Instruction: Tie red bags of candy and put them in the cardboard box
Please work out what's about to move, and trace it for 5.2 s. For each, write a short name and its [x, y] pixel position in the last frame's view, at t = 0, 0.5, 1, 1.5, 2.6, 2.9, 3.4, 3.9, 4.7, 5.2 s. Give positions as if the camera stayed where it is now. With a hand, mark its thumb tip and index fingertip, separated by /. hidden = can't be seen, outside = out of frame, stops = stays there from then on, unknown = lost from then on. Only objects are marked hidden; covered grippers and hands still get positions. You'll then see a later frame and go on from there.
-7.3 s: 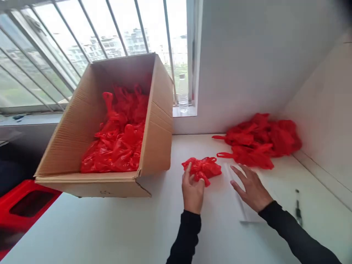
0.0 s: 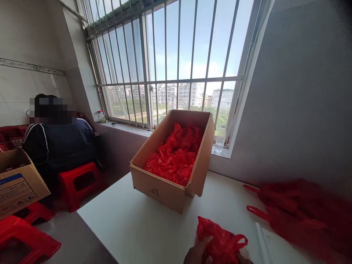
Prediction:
red plastic bag of candy: [221, 241] [223, 242] [225, 245] [228, 247] [236, 258] [231, 248] [228, 256] [226, 259] [223, 262] [233, 257]

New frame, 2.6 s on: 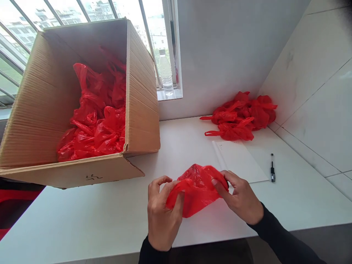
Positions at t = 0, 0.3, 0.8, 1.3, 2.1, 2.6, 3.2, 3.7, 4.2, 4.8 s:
red plastic bag of candy: [196, 190] [188, 190] [189, 194] [188, 196] [186, 201] [190, 200] [202, 216] [179, 210] [192, 197] [199, 207]
left hand: [181, 191]/[177, 179] [160, 196]/[161, 187] [178, 201]/[167, 199] [167, 200]/[166, 195] [168, 204]/[169, 190] [150, 207]/[144, 209] [191, 206]/[192, 187] [209, 205]/[201, 184] [191, 178]/[197, 191] [183, 186]/[191, 177]
right hand: [216, 180]/[218, 178] [232, 186]/[234, 171] [208, 193]/[193, 180] [205, 197]/[197, 195] [188, 202]/[189, 194] [234, 187]/[229, 177] [210, 190]/[207, 190] [198, 205]/[185, 200] [202, 188]/[201, 191] [191, 182]/[186, 184]

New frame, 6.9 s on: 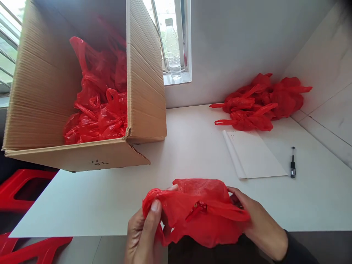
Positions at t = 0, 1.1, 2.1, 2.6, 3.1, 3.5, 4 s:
red plastic bag of candy: [201, 213] [203, 201] [208, 192] [211, 192] [213, 191] [226, 199] [214, 195]
left hand: [155, 198]/[166, 198] [190, 192]/[178, 180] [197, 196]/[185, 178] unknown
right hand: [231, 212]/[221, 189] [222, 200]/[216, 188] [231, 189]/[226, 173] [259, 194]/[257, 183] [282, 199]/[284, 203] [311, 228]/[306, 226] [222, 175]/[220, 168]

